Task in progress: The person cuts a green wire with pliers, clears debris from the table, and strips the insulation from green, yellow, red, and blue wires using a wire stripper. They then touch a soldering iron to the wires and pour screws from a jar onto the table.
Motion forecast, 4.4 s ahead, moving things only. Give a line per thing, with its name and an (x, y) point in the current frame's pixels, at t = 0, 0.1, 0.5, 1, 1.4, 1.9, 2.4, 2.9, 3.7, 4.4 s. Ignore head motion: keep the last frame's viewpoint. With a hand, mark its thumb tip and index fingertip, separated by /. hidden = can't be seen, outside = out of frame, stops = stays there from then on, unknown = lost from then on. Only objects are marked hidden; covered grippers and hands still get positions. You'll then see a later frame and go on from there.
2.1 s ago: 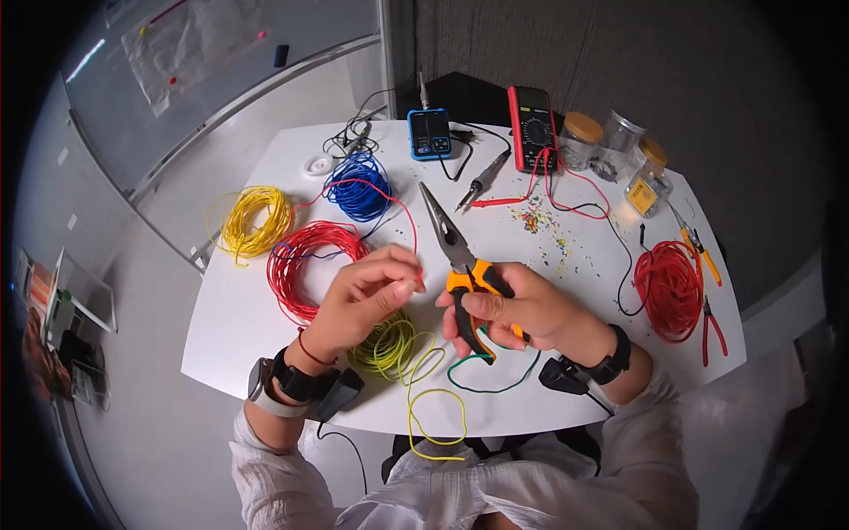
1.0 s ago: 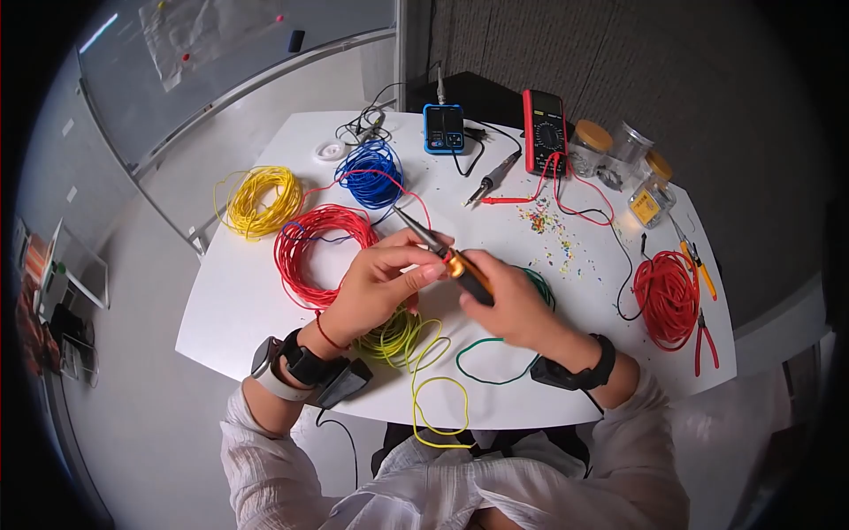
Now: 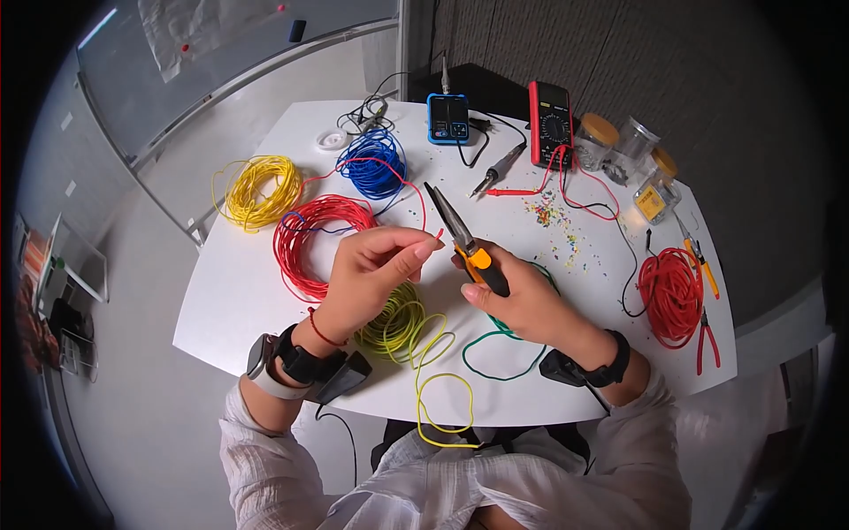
left hand: (425, 250)/(436, 245) (426, 251)/(437, 245) (428, 260)/(438, 258) (425, 266)/(432, 262) (427, 267)/(432, 266) (427, 258)/(434, 266) (419, 240)/(427, 254) (427, 246)/(434, 257) stops
right hand: (465, 291)/(462, 249) (464, 293)/(462, 249) (468, 293)/(473, 234) (473, 293)/(481, 235) (473, 299)/(479, 251) (466, 296)/(473, 261) (471, 278)/(464, 269) (467, 280)/(468, 283) (458, 294)/(465, 283) (499, 280)/(479, 244)

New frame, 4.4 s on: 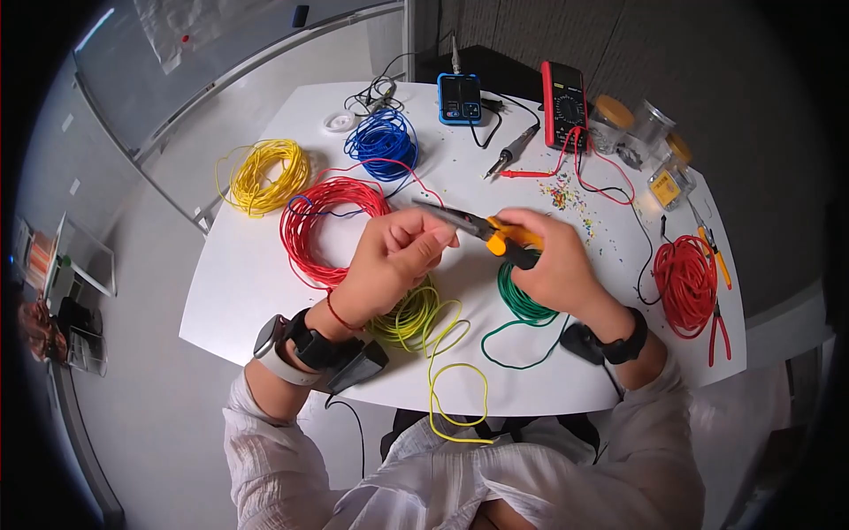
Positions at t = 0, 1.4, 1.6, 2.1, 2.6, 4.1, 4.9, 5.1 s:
long-nose pliers with orange and black handles: (492, 235) (502, 226) (499, 236) (503, 237) (503, 240) (503, 251) (517, 253) (537, 257)
left hand: (443, 229)/(451, 245) (431, 214)/(443, 223) (425, 211)/(440, 221) (424, 212)/(444, 217) (424, 212)/(444, 216) (420, 212)/(433, 228) (426, 220)/(438, 237) (437, 228)/(448, 247)
right hand: (517, 265)/(496, 227) (495, 264)/(493, 226) (500, 260)/(500, 223) (500, 257)/(503, 228) (501, 259)/(506, 232) (522, 283)/(506, 262) (539, 295)/(517, 270) (552, 298)/(534, 273)

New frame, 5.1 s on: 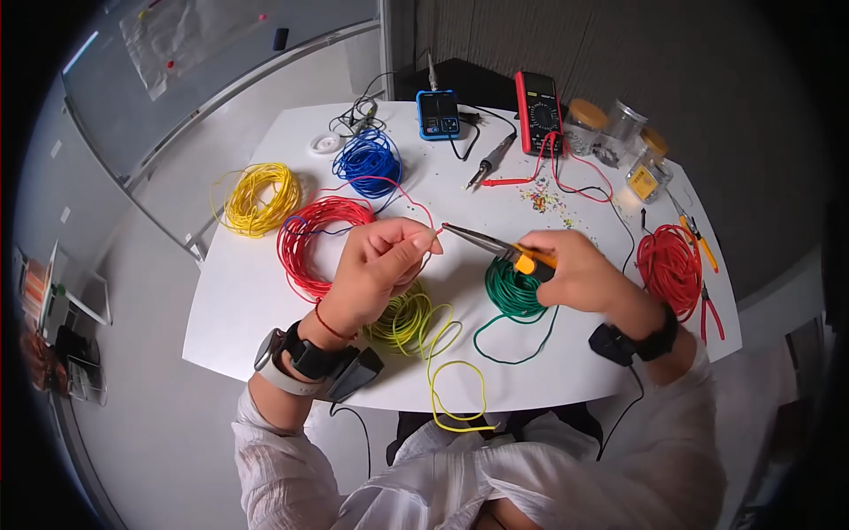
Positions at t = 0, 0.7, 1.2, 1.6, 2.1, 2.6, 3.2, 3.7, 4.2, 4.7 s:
long-nose pliers with orange and black handles: (519, 257) (543, 247) (559, 274) (577, 279) (617, 258) (608, 279) (621, 268) (622, 305) (625, 313) (626, 320)
left hand: (424, 237)/(435, 254) (408, 225)/(419, 240) (414, 220)/(426, 235) (421, 229)/(435, 241) (428, 234)/(438, 245) (428, 234)/(434, 247) (428, 234)/(438, 246) (429, 236)/(447, 240) (334, 171)/(349, 158) (386, 241)/(376, 211)
right hand: (536, 293)/(517, 272) (563, 286)/(557, 265) (571, 317)/(552, 299) (588, 327)/(554, 306) (633, 279)/(630, 256) (628, 291)/(624, 273) (632, 289)/(624, 275) (610, 321)/(609, 322) (622, 341)/(610, 318) (628, 333)/(611, 309)

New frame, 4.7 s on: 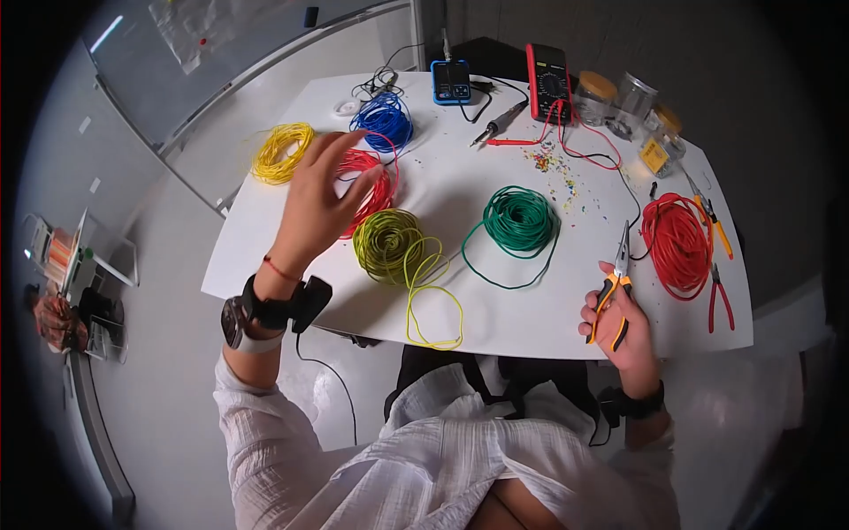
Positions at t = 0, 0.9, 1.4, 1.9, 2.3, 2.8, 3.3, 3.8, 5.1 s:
long-nose pliers with orange and black handles: (618, 277) (616, 295) (616, 290) (564, 164) (479, 139) (452, 136) (427, 169) (419, 179) (418, 178)
left hand: (374, 170)/(367, 145) (252, 207)/(252, 192) (304, 166)/(307, 157) (303, 91)/(321, 103) (314, 135)/(319, 133) (331, 135)/(347, 143) (345, 158)/(359, 155) (349, 163)/(360, 161) (349, 164)/(359, 164)
right hand: (619, 290)/(604, 266) (608, 319)/(599, 304) (615, 307)/(603, 296) (551, 196)/(544, 178) (469, 175)/(472, 166) (444, 163)/(448, 152) (434, 193)/(424, 170) (436, 203)/(421, 170) (427, 199)/(425, 173)

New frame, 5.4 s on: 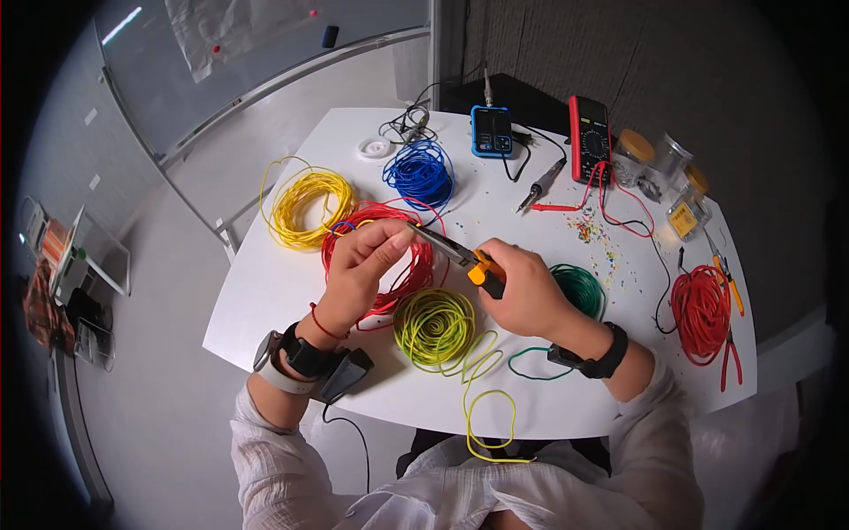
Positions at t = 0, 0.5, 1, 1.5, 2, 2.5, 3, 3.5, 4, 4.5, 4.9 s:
long-nose pliers with orange and black handles: (476, 266) (464, 273) (451, 242) (449, 244) (448, 244) (451, 246) (453, 258) (453, 257) (452, 261) (452, 270) (457, 264)
coil of yellow wire: (312, 209) (306, 208) (293, 217) (288, 218) (289, 218) (293, 216) (321, 202) (325, 199) (324, 200) (314, 207) (304, 212)
left hand: (404, 239)/(420, 238) (401, 236)/(416, 240) (403, 239)/(418, 243) (404, 239)/(419, 245) (408, 239)/(421, 247) (413, 247)/(423, 251) (420, 271)/(430, 269) (421, 265)/(432, 266) (420, 266)/(431, 265) (415, 260)/(424, 267) (419, 255)/(427, 265)
right hand: (485, 286)/(485, 262) (456, 302)/(462, 292) (454, 293)/(444, 267) (447, 288)/(432, 246) (452, 285)/(434, 254) (471, 271)/(448, 226) (477, 277)/(468, 227) (472, 284)/(466, 232) (469, 287)/(467, 242) (448, 286)/(458, 263) (443, 291)/(445, 272)

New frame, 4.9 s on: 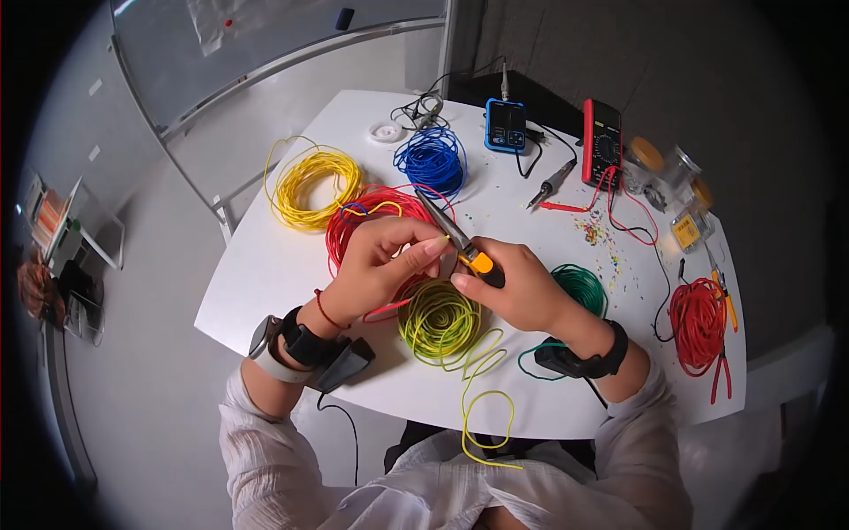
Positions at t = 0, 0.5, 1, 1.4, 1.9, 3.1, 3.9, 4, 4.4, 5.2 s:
long-nose pliers with orange and black handles: (472, 256) (472, 250) (468, 245) (477, 245) (481, 247) (458, 260) (462, 262) (464, 263) (469, 262) (484, 231)
left hand: (436, 243)/(443, 254) (432, 237)/(443, 246) (432, 230)/(442, 242) (432, 231)/(442, 245) (431, 227)/(443, 243) (418, 233)/(434, 248) (424, 240)/(438, 256) (424, 242)/(438, 257) (431, 241)/(445, 254) (435, 243)/(453, 242)
right hand: (457, 282)/(458, 263) (464, 282)/(467, 262) (484, 295)/(459, 271) (490, 288)/(470, 257) (495, 295)/(473, 272) (509, 314)/(430, 286) (497, 321)/(435, 289) (501, 322)/(436, 290) (495, 315)/(444, 275) (502, 243)/(502, 216)

